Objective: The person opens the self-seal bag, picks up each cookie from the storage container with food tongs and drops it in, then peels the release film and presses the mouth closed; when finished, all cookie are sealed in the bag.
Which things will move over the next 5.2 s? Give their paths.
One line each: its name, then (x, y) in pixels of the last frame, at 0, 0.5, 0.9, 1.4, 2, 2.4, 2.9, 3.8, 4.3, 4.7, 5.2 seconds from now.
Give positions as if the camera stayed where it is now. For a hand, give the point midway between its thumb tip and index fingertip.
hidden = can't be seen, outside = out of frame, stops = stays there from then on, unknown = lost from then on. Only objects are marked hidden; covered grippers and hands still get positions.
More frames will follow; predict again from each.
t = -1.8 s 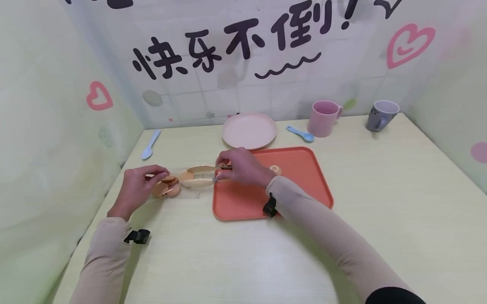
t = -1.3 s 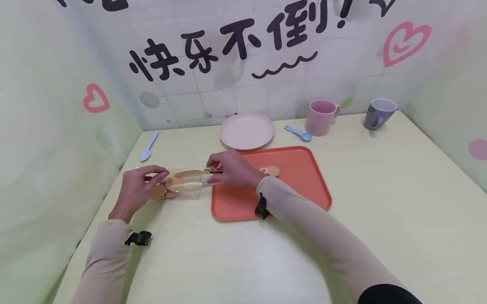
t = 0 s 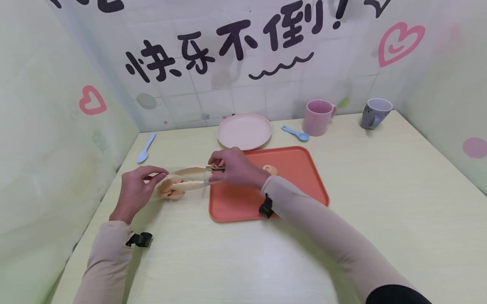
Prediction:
food tongs with beige tips: (215, 175) (255, 164) (304, 160) (322, 168) (311, 168) (278, 170) (231, 175) (206, 177) (203, 177) (213, 177) (265, 163)
round cookie: (271, 170) (271, 170) (271, 170) (271, 170) (263, 172) (231, 176) (189, 180) hidden hidden hidden hidden
left hand: (165, 174) (157, 171) (148, 170) (163, 177) stops
right hand: (208, 174) (245, 166) (297, 161) (315, 168) (304, 169) (269, 171) (222, 176) (203, 174) (199, 174) (209, 172) (258, 160)

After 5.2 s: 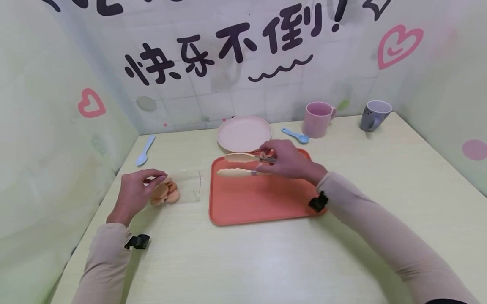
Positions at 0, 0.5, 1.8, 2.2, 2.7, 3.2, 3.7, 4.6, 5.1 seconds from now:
food tongs with beige tips: (265, 165) (333, 159) (363, 171) stops
left hand: (165, 178) (166, 181) (173, 178) (181, 168) (189, 173) stops
right hand: (258, 162) (329, 159) (362, 168) (358, 159) (314, 155) (223, 178) (190, 167) (197, 166) (192, 168)

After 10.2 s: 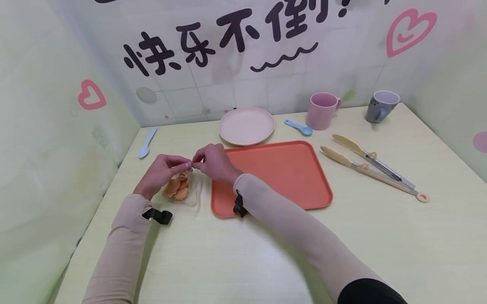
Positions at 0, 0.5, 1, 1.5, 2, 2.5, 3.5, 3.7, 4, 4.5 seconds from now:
clear self-seal bag of cookies: (181, 186) (182, 186) (182, 185) (184, 184) (185, 185) (185, 185) (185, 185) (187, 184) (188, 184) (190, 179)
right hand: (191, 164) (192, 166) (192, 163) (190, 163) (192, 165) (195, 164) (196, 166) (194, 165) (193, 164) (213, 151)

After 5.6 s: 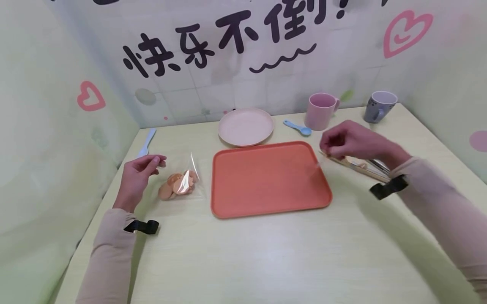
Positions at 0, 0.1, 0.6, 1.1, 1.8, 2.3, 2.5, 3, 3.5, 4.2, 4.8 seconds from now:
clear self-seal bag of cookies: (180, 178) (180, 179) (180, 180) (180, 180) (179, 180) (176, 171) (176, 169) (191, 165) (205, 165) (241, 173) (239, 174)
thin release film strip: (317, 165) hidden hidden hidden (346, 188) stops
left hand: (161, 158) (161, 158) (160, 157) (160, 158) (158, 157) (154, 145) (159, 139) (180, 131) (181, 128) (198, 154) (202, 160)
right hand: (329, 153) (352, 158) (361, 149) unknown

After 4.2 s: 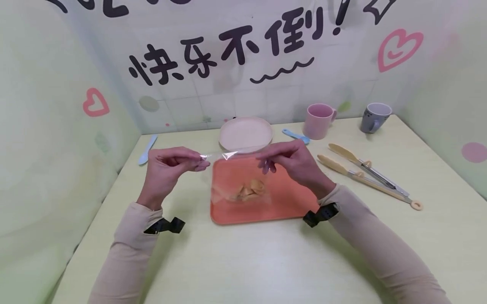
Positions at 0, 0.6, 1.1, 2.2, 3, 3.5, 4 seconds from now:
clear self-seal bag of cookies: (240, 178) (239, 179) (216, 178) (195, 187) (183, 190) (186, 189) (172, 190)
left hand: (200, 159) (204, 165) (197, 158) (165, 168) (140, 173) (140, 177) (125, 172)
right hand: (261, 156) (270, 165) (261, 171) (229, 177) (205, 175) (208, 174) (188, 179)

